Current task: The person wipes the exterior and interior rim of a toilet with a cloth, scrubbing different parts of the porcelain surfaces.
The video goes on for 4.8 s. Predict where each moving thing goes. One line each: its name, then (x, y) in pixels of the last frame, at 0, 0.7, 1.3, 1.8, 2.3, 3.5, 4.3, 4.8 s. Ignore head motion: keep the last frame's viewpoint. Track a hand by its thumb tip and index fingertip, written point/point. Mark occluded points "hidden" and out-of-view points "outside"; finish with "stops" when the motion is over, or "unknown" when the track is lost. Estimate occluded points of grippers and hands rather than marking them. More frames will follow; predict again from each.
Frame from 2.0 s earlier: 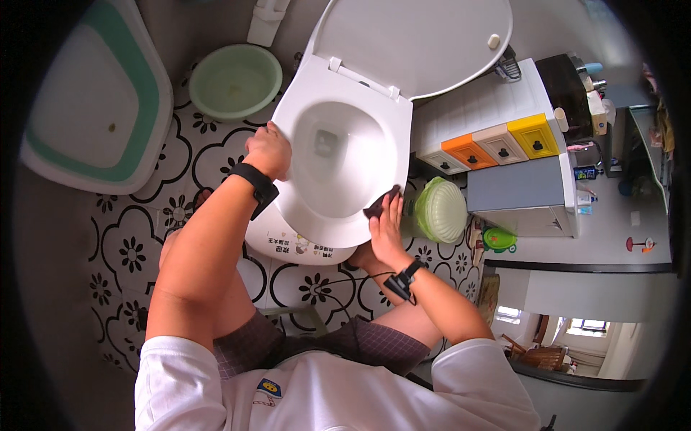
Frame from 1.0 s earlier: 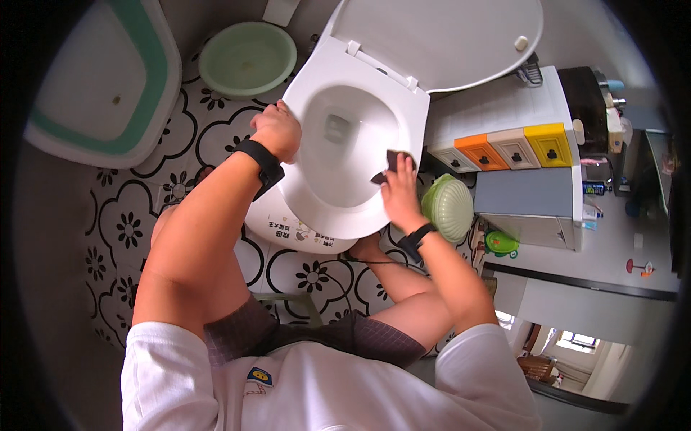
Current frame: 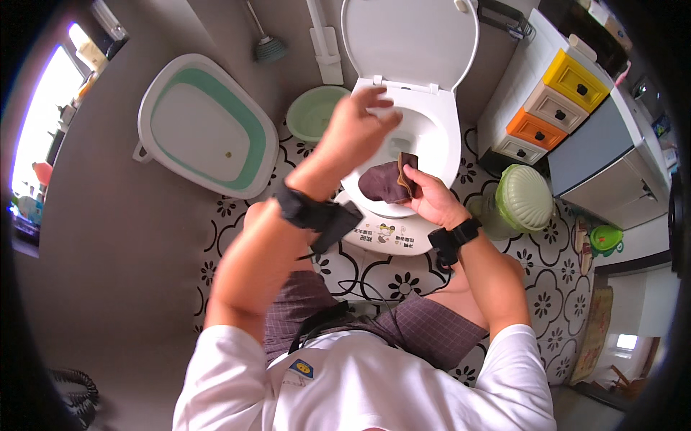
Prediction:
dark brown cloth: (389, 180) (405, 203) (437, 188) (442, 158) (419, 202) (430, 187) (442, 129) (383, 113)
left hand: (398, 121)/(382, 97) (396, 215)/(386, 189) (438, 203)/(424, 178) (449, 173)/(427, 146) (423, 211)/(407, 184) (431, 200)/(420, 183) (448, 124)/(425, 129) (388, 102)/(394, 108)
right hand: (410, 169)/(397, 167) (412, 185)/(418, 184) (498, 140)/(497, 137) (517, 141)/(516, 136) (511, 143)/(508, 139) (516, 138)/(511, 135) (527, 147)/(522, 143) (520, 142)/(516, 139)

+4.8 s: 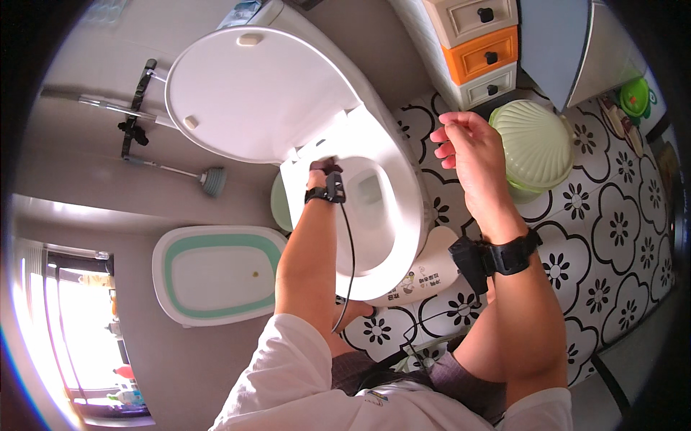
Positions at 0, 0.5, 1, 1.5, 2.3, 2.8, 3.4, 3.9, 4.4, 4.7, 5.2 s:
dark brown cloth: (327, 167) (338, 160) (312, 187) (311, 147) (368, 127) (348, 125) (406, 198) (357, 156) (403, 187) (410, 221) (392, 262)
left hand: (322, 155)/(333, 153) (324, 158)/(332, 156) (306, 186)/(311, 181) (343, 152)/(319, 141) (391, 155)/(383, 129) (372, 144)/(358, 120) (425, 235)/(425, 205) (389, 157)/(358, 145) (424, 226)/(412, 195) (423, 262)/(425, 244) (363, 284)/(361, 263)
right hand: (447, 122)/(439, 121) (426, 127)/(419, 127) (413, 134)/(407, 133) (416, 134)/(410, 132) (423, 128)/(418, 127) (418, 133)/(412, 133) (417, 124)/(411, 123) (410, 128)/(404, 128) (404, 121)/(396, 119) (396, 169)/(391, 166) (386, 254)/(392, 245)

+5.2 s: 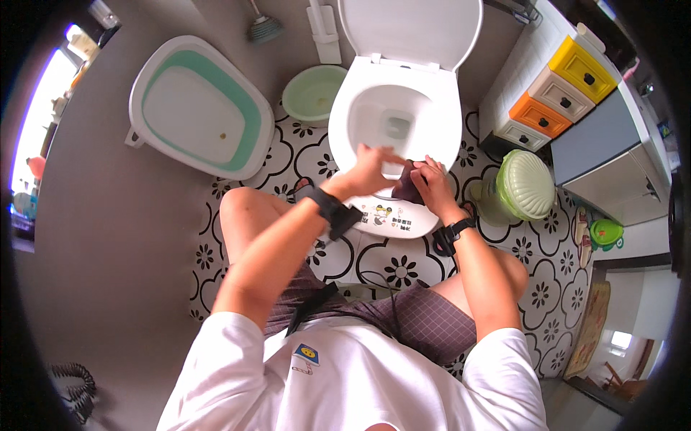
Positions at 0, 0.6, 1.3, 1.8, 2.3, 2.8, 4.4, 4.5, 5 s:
dark brown cloth: (408, 184) (373, 184) (439, 158) (453, 107) (444, 117) (375, 186) (449, 95) (418, 83) (344, 114)
left hand: (392, 179)/(404, 162) (110, 59)/(119, 43) (353, 135)/(336, 121) (348, 152)/(343, 143) (349, 145)/(348, 142) (343, 127)/(343, 134) (344, 143)/(347, 142) (343, 141)/(346, 143) (340, 140)/(340, 140)
right hand: (413, 173)/(414, 173) (366, 193)/(374, 166) (429, 168)/(446, 147) (449, 117)/(460, 96) (447, 129)/(441, 108) (373, 198)/(382, 170) (443, 92)/(469, 93) (407, 83)/(429, 73) (341, 131)/(343, 102)

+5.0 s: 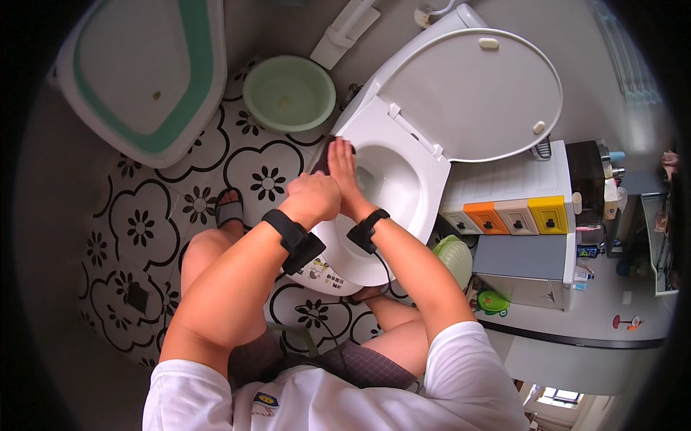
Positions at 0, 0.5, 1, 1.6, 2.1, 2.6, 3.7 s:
dark brown cloth: (329, 153) (351, 144) (360, 128) (369, 109) (439, 190) (353, 121) (401, 140)
left hand: (326, 199)/(321, 193) (318, 201)/(316, 198) (325, 203)/(317, 190) (328, 199)/(321, 187) (326, 215)/(325, 205) (326, 216)/(326, 208) (332, 221)/(328, 207)
right hand: (317, 172)/(335, 139) (340, 146)/(369, 146) (309, 227)/(325, 194) (359, 116)/(377, 100) (434, 182)/(450, 189) (338, 137)/(344, 115) (390, 149)/(398, 130)

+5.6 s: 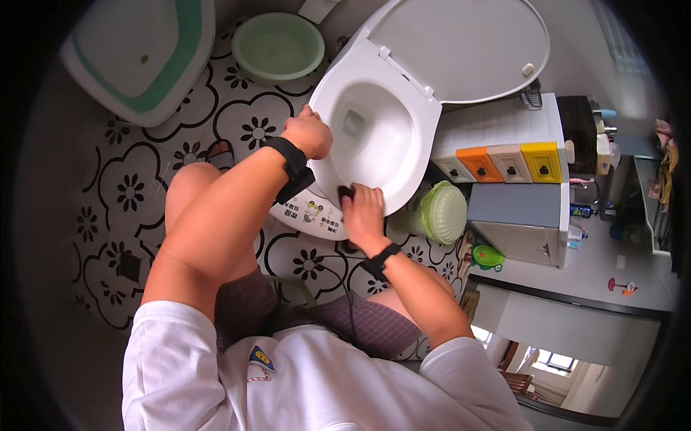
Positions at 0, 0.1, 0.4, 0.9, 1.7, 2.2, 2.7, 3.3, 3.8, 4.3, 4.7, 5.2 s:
dark brown cloth: (348, 195) (332, 189) (327, 186) (393, 180) (383, 187) (346, 198) (390, 182) (410, 163) (417, 129) (410, 168) (386, 196) (420, 135)
left hand: (306, 145)/(310, 130) (296, 139)/(300, 124) (302, 139)/(305, 132) (301, 137)/(306, 133) (296, 134)/(298, 131) (295, 135)/(296, 133) (298, 135)/(300, 132) (308, 139)/(306, 136) (312, 141)/(308, 139) (317, 142)/(315, 130) (316, 143)/(313, 131) (315, 142)/(309, 136)
right hand: (347, 195)/(355, 184) (329, 190)/(338, 177) (328, 186)/(336, 179) (386, 185)/(398, 173) (382, 191)/(395, 174) (341, 201)/(361, 185) (374, 182)/(410, 184) (397, 162)/(427, 161) (405, 129)/(436, 125) (397, 168)/(430, 171) (372, 189)/(409, 204) (407, 144)/(432, 131)

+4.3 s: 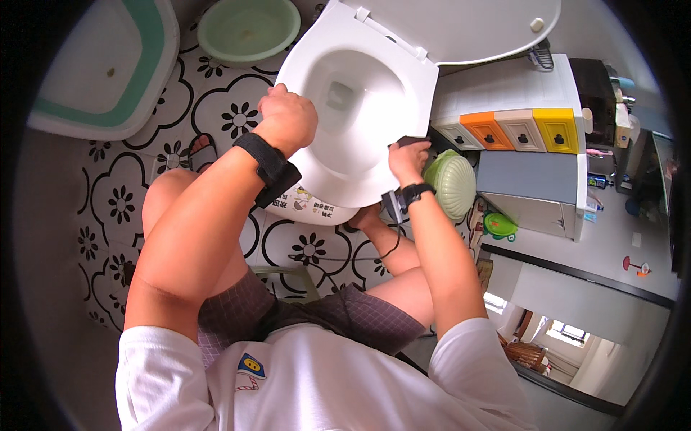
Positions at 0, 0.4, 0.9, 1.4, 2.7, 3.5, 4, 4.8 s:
dark brown cloth: (410, 142) (384, 176) (419, 105) (383, 51) (350, 177) (362, 137) (360, 137) (337, 143)
left hand: (296, 127)/(294, 113) (295, 128)/(292, 114) (293, 127)/(287, 120) (299, 135)/(290, 123) (295, 127)/(290, 115) (361, 120)/(360, 125) (362, 123)/(359, 118) (329, 124)/(325, 121)
right hand: (395, 144)/(433, 145) (368, 170)/(411, 183) (405, 116)/(433, 99) (390, 67)/(383, 41) (343, 182)/(356, 162) (375, 150)/(391, 128) (373, 139)/(382, 132) (369, 140)/(370, 136)

